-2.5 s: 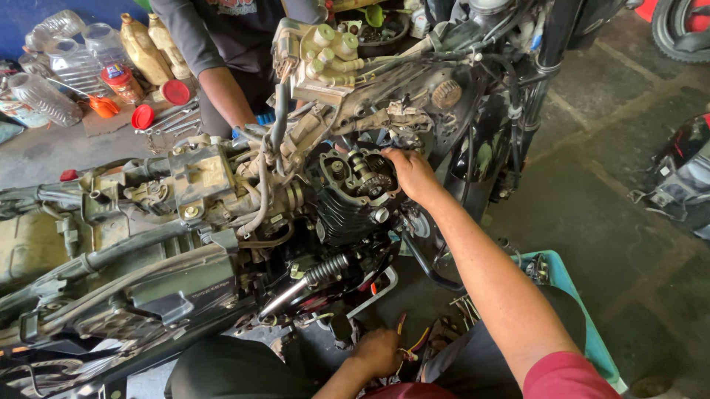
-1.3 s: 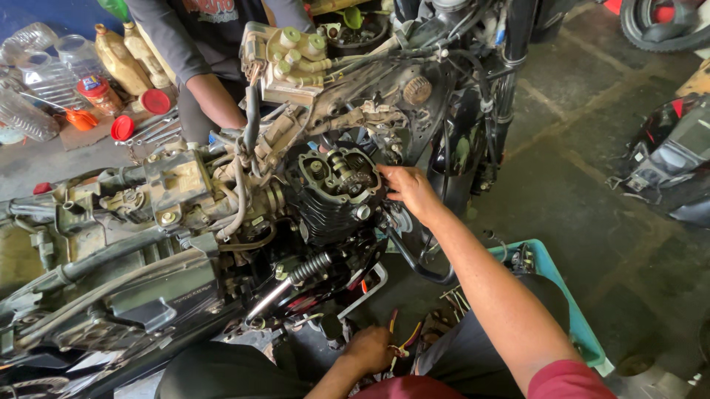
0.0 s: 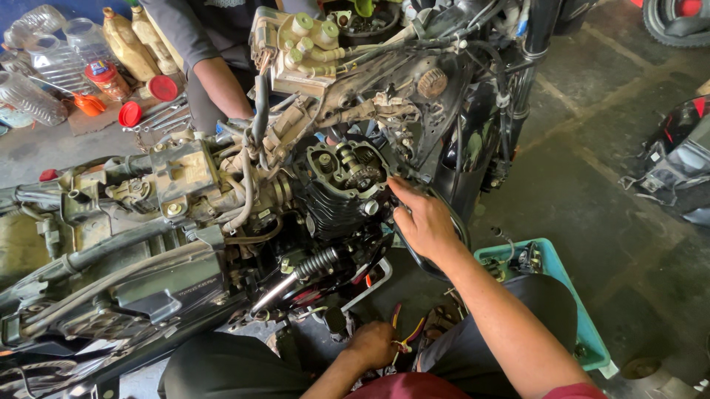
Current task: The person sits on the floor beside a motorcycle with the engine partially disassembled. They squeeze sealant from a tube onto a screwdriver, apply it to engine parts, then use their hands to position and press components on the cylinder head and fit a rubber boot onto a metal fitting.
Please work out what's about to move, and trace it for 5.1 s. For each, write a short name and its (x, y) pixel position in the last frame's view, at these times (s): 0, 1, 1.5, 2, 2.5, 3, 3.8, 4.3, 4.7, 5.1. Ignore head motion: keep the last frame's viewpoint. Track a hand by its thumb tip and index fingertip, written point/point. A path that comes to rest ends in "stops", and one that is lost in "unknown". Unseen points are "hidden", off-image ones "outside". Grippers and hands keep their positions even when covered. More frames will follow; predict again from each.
small red and white sealant tube: (402, 346) (402, 345) (390, 288) (392, 289) (399, 288) (404, 291) (391, 281) (382, 282) (365, 285) (362, 304)
left hand: (400, 347)/(388, 345) (401, 350)/(392, 343) (386, 294)/(391, 290) (393, 297)/(391, 286) (395, 297)/(395, 285) (401, 298)/(400, 284) (385, 284)/(386, 278) (377, 286)/(376, 283) (360, 287)/(359, 289) (369, 305)/(369, 310)
right hand: (400, 207)/(392, 180) (394, 206)/(384, 183) (413, 294)/(419, 249) (402, 290)/(421, 245) (408, 293)/(423, 241) (406, 293)/(430, 239) (396, 279)/(401, 230) (397, 304)/(385, 271) (425, 290)/(394, 267) (384, 225)/(367, 190)

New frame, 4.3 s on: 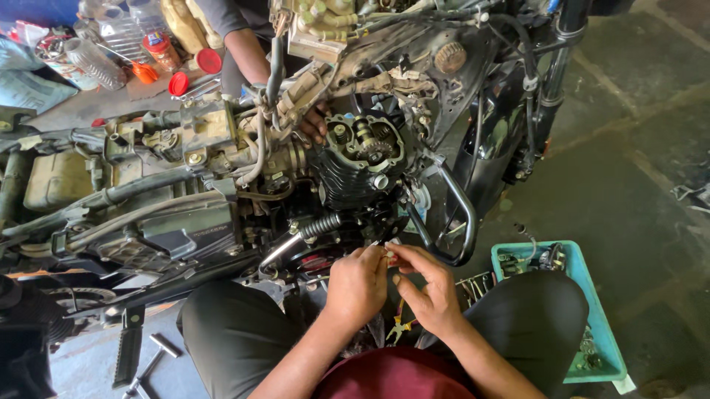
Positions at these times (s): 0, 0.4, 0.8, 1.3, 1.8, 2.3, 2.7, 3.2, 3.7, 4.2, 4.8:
small red and white sealant tube: (387, 255) (372, 258) (371, 279) (394, 285) (396, 286) (398, 287) (399, 287) (403, 284) stops
left hand: (382, 259)/(382, 256) (367, 259)/(366, 261) (377, 281)/(378, 286) (392, 285)/(393, 283) (397, 286)/(395, 287) (400, 287)/(397, 292) (401, 288)/(400, 288) (401, 285)/(401, 284) (404, 286)/(403, 286) stops
right hand: (399, 278)/(391, 245) (428, 269)/(402, 244) (395, 200)/(384, 166) (373, 201)/(378, 161) (380, 198)/(375, 164) (372, 197)/(368, 164) (366, 178)/(355, 145) (363, 134)/(345, 116) (360, 135)/(341, 120) (369, 156)/(344, 142) (383, 165)/(354, 149)

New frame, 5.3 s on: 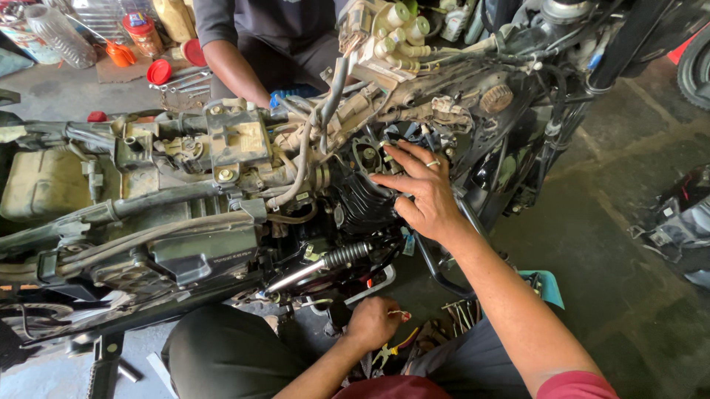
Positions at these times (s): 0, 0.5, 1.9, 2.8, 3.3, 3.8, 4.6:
right hand: (401, 198)/(376, 179) (410, 208)/(390, 188) (388, 161)/(375, 142) (391, 161)/(375, 145) (387, 158)/(370, 139) (387, 158)/(369, 136) (376, 159)/(360, 139)

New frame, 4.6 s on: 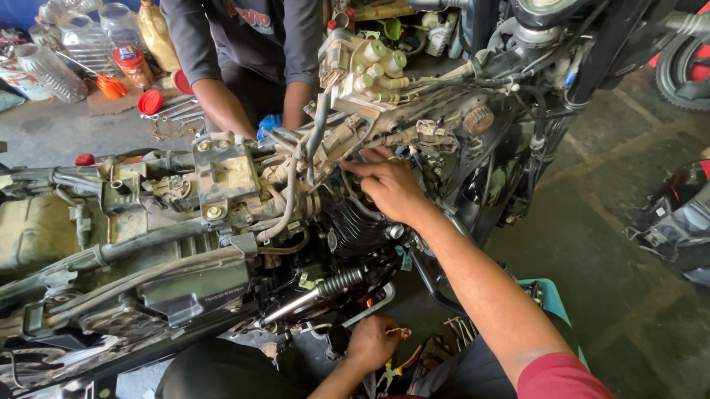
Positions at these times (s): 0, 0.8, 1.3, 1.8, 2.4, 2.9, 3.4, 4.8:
left hand: (399, 333)/(398, 331) (400, 333)/(397, 337) (402, 336)/(393, 346) (401, 335)/(391, 344) (398, 335)/(394, 342) (398, 335)/(393, 341) (397, 333)/(395, 338) (408, 330)/(404, 327)
right hand: (365, 180)/(348, 161) (365, 178)/(346, 159) (392, 167)/(368, 157) (378, 161)/(364, 168) (373, 161)/(363, 165) (376, 159)/(368, 166) (379, 158)/(376, 169) (386, 151)/(380, 159)

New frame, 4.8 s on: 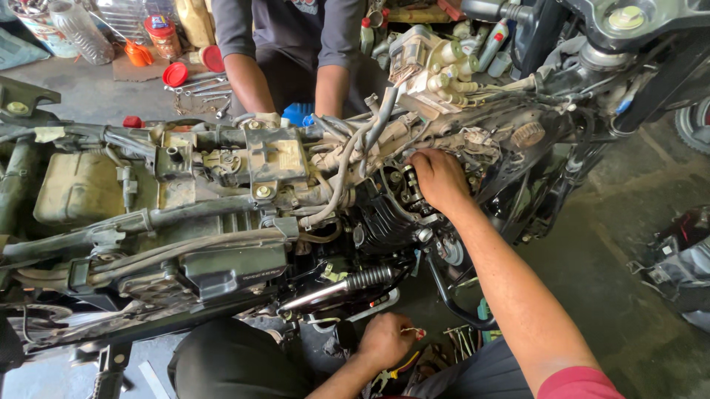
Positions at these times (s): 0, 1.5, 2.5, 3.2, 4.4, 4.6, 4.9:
small red and white sealant tube: (415, 331) (403, 334) (386, 337) (390, 337) (406, 329) (402, 314) (402, 302)
left hand: (414, 334)/(410, 331) (408, 335)/(402, 341) (387, 337)/(383, 345) (393, 337)/(388, 343) (413, 329)/(402, 333) (413, 315)/(406, 320) (402, 304)/(403, 301)
right hand: (419, 154)/(410, 161) (445, 180)/(425, 170) (419, 181)/(405, 169) (418, 180)/(409, 171) (443, 182)/(425, 169) (474, 215)/(465, 189) (426, 324)/(433, 288)

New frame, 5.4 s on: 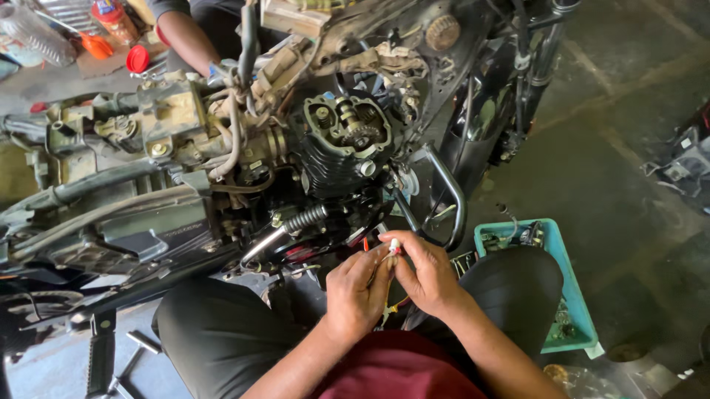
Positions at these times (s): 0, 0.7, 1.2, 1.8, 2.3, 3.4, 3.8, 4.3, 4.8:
small red and white sealant tube: (393, 250) (398, 270) (383, 256) (381, 257) (363, 262) (390, 270) stops
left hand: (391, 260)/(389, 245) (391, 272)/(390, 266) (379, 254)/(379, 254) (377, 258)/(375, 257) (361, 264)/(364, 272) (387, 275)/(392, 271) (388, 273)/(391, 271) stops
right hand: (393, 255)/(386, 232) (393, 268)/(397, 268) (384, 252)/(379, 255) (396, 271)/(382, 249) (434, 237)/(408, 210) (407, 116)/(389, 110) (400, 115)/(386, 105) (390, 120)/(376, 106) (384, 115)/(369, 104)

